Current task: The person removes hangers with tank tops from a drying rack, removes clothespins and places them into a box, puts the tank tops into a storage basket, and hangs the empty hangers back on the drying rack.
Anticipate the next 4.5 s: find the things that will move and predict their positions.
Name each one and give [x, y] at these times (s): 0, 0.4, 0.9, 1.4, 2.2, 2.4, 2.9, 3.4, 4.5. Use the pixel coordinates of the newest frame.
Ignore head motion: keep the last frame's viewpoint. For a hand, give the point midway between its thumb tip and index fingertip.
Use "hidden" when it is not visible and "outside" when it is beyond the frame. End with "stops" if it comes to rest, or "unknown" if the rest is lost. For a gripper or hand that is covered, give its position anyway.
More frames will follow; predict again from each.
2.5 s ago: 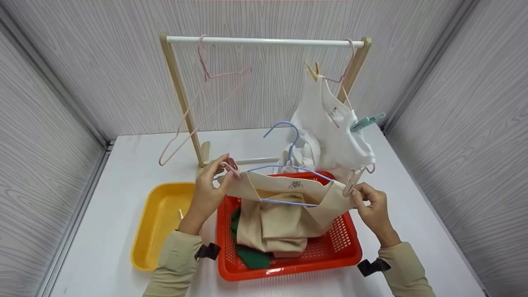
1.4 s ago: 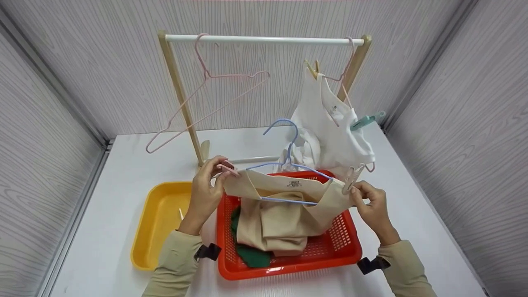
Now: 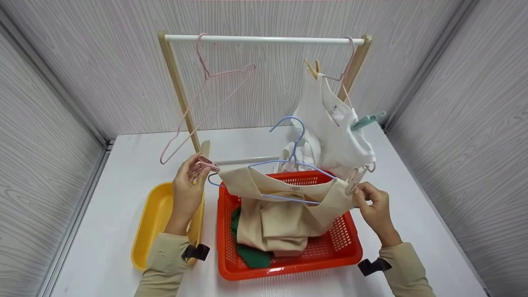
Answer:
pink clothespin: [208, 165] [200, 169] [190, 179] [182, 193] hidden hidden hidden hidden [171, 232]
left hand: [202, 157] [194, 160] [190, 172] [183, 187] [172, 218] [171, 225] [173, 224] [186, 202] [221, 186]

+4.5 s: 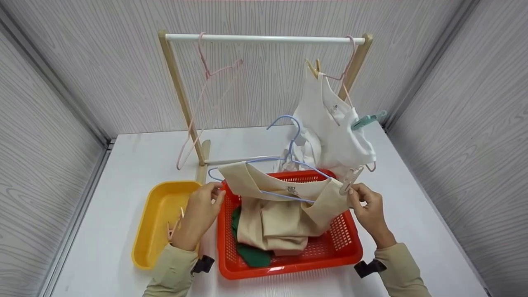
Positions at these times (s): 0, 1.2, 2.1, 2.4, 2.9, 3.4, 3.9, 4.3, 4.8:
blue wire hanger: [288, 168] [282, 168] [279, 168] stops
beige tank top: [280, 207] [282, 208] [268, 197] stops
left hand: [221, 186] [276, 175] [325, 175] [334, 174] [340, 172] [341, 173] [340, 178] [341, 180] [342, 182]

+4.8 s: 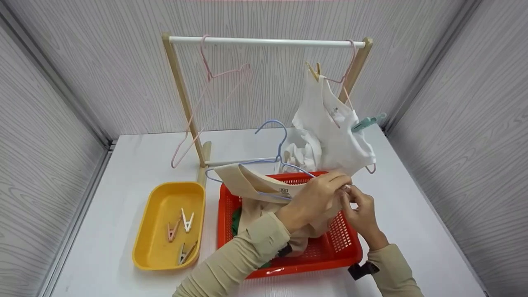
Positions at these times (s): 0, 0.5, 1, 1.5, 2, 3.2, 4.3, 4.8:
beige tank top: [266, 201] [266, 202] [267, 203] [264, 203] [288, 222] [280, 213] stops
pale beige clothespin: [344, 187] [339, 190] [332, 195] [318, 196] [297, 202] [257, 203] [208, 204] [190, 216]
left hand: [342, 184] [341, 182] [333, 185] [319, 187] [299, 192] [257, 196] [210, 199] [193, 209]

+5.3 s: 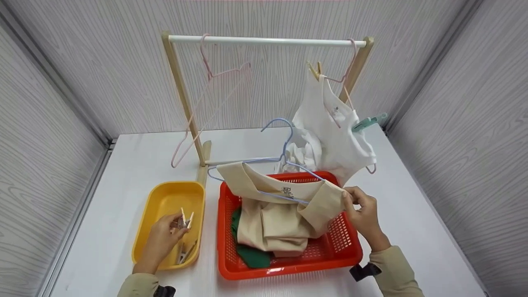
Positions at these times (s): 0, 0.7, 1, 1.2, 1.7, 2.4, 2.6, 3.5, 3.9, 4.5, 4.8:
blue wire hanger: [281, 169] [280, 170] [280, 169] [280, 170] [280, 170] [280, 173] [279, 174] [274, 182] stops
pale beige clothespin: [181, 224] [170, 239] [171, 246] [174, 247] hidden hidden hidden hidden hidden [167, 246] [167, 246]
left hand: [182, 218] [171, 235] [169, 240] [169, 239] [182, 221] [197, 200] [197, 191] [218, 179] [224, 180] stops
right hand: [339, 190] [338, 190] [338, 190] [338, 190] [339, 190] [339, 192] [338, 192] [335, 193] [333, 193] [334, 183] [330, 184]

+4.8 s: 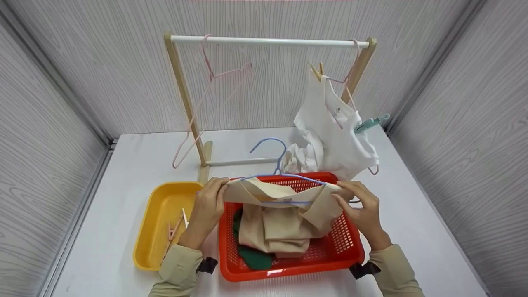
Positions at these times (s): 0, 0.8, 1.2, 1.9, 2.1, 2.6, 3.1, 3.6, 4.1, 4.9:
blue wire hanger: [279, 182] [277, 181] [275, 179] [273, 176] [276, 175] [284, 181] [286, 181] [289, 181] [290, 183] [302, 180]
right hand: [332, 186] [351, 183] [361, 181] [357, 186] [344, 194] [330, 211] [346, 194] [348, 184] [347, 191] [360, 190]

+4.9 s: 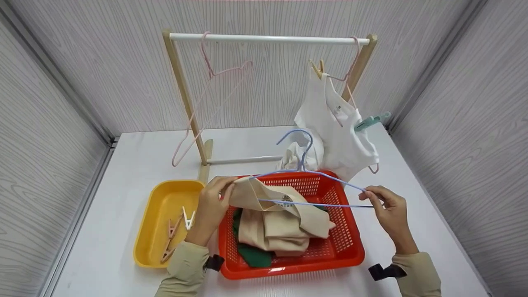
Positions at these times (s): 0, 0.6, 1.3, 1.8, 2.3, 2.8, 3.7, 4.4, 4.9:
blue wire hanger: [302, 179] [310, 179] [317, 177] [323, 175] [331, 158] [320, 159] [299, 135] [301, 99] [299, 88]
left hand: [233, 178] [232, 178] [229, 178] [223, 179] [238, 195] [250, 207] [246, 203] stops
right hand: [360, 188] [369, 189] [377, 190] [384, 190] [390, 186] [379, 184] [357, 168] [349, 138] [342, 125]

